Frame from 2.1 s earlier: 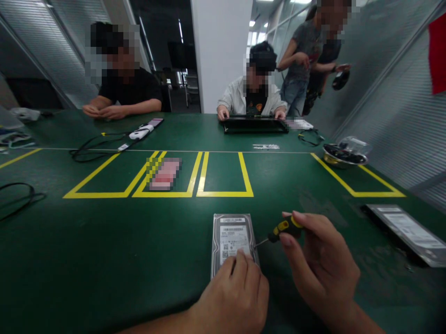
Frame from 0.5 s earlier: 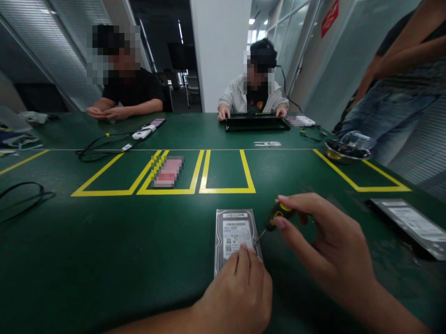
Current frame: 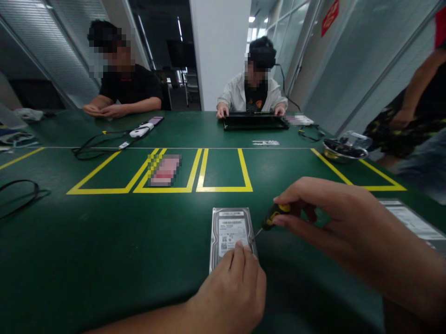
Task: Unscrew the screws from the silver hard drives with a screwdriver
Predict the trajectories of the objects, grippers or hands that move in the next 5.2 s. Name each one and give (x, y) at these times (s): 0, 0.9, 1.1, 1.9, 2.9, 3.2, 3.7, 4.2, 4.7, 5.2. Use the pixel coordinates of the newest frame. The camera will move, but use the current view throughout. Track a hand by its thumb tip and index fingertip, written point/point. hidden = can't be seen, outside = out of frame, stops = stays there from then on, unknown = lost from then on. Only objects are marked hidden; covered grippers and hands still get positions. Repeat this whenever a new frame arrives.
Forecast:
black and yellow screwdriver: (271, 217) (278, 221) (277, 220) (274, 223) (276, 226) (274, 226) (274, 224) (274, 225) (273, 221) (271, 222)
left hand: (261, 280)/(259, 257) (263, 280)/(258, 261) (264, 284)/(259, 260) outside/(317, 329) outside/(314, 333) outside outside outside outside outside
right hand: (274, 218)/(282, 214) (282, 221)/(285, 219) (281, 221)/(285, 218) (275, 220)/(281, 220) (276, 221)/(281, 220) (275, 222)/(278, 220) (277, 218)/(279, 218) (275, 218)/(278, 215) (277, 217)/(277, 212) (281, 220)/(272, 212)

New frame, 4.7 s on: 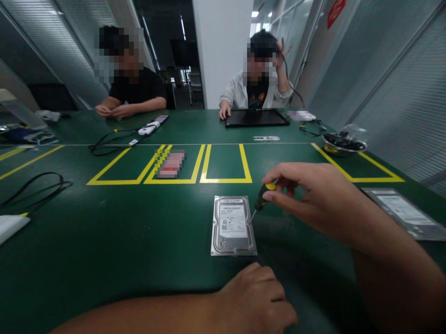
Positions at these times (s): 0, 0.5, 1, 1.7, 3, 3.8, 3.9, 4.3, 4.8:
left hand: (289, 321)/(288, 317) (294, 329)/(291, 321) outside/(287, 318) (296, 333)/(271, 312) (289, 333)/(268, 311) stops
right hand: (266, 194)/(266, 190) (269, 195)/(262, 190) (264, 191)/(264, 188) (268, 189)/(266, 186) (266, 191)/(269, 188) (269, 188)/(266, 191) (267, 189)/(267, 191) (272, 187)/(267, 189) (276, 186)/(267, 186)

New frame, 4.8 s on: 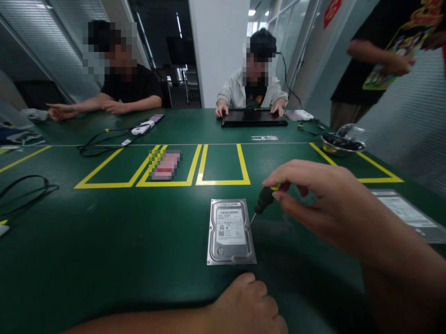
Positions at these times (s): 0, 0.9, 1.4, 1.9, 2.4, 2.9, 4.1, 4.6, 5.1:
left hand: outside/(267, 323) outside/(267, 324) outside/(268, 323) outside/(268, 322) outside/(267, 323) outside/(268, 323) (285, 333)/(266, 322) (284, 330)/(266, 322) outside/(266, 323)
right hand: (278, 192)/(268, 192) (274, 195)/(265, 198) (269, 197)/(262, 194) (267, 196)/(260, 193) (265, 194)/(261, 192) (263, 195)/(258, 187) (262, 196)/(261, 195) (266, 195)/(259, 188) (265, 193)/(261, 190)

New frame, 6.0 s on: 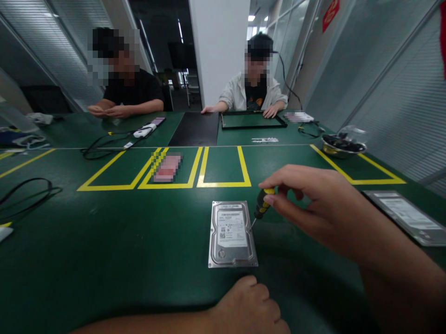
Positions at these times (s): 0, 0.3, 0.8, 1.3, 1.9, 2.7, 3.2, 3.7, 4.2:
left hand: outside/(268, 327) outside/(270, 327) outside/(269, 326) outside/(268, 326) outside/(269, 326) outside/(269, 327) stops
right hand: (269, 198)/(264, 196) (266, 199)/(262, 196) (266, 201)/(259, 196) (261, 202)/(260, 200) (260, 203)/(262, 202) (265, 198)/(263, 195) stops

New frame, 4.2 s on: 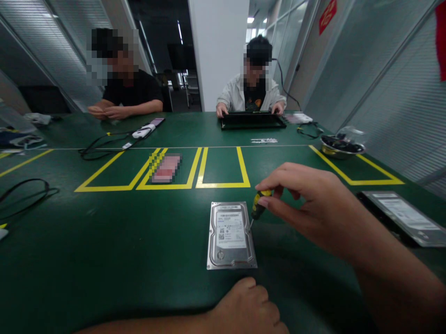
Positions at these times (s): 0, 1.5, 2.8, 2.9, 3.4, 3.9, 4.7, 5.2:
left hand: outside/(268, 329) outside/(270, 330) outside/(270, 333) outside outside outside outside outside/(268, 331)

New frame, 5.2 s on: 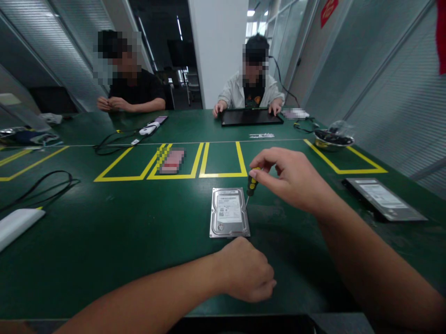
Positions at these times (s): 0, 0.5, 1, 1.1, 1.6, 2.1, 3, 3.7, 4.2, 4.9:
black and yellow screwdriver: (252, 186) (251, 184) (250, 179) (249, 179) stops
left hand: (274, 285)/(258, 279) (267, 285)/(253, 281) (265, 273)/(251, 270) (265, 269)/(251, 268) (268, 270)/(253, 267) (268, 272)/(254, 268) (268, 276)/(255, 269) (269, 281)/(255, 273) stops
right hand: (253, 173)/(253, 172) (253, 172)/(251, 171) (253, 170)/(249, 168) (250, 171)/(248, 168) (246, 170)/(245, 165) (249, 167)/(248, 165) stops

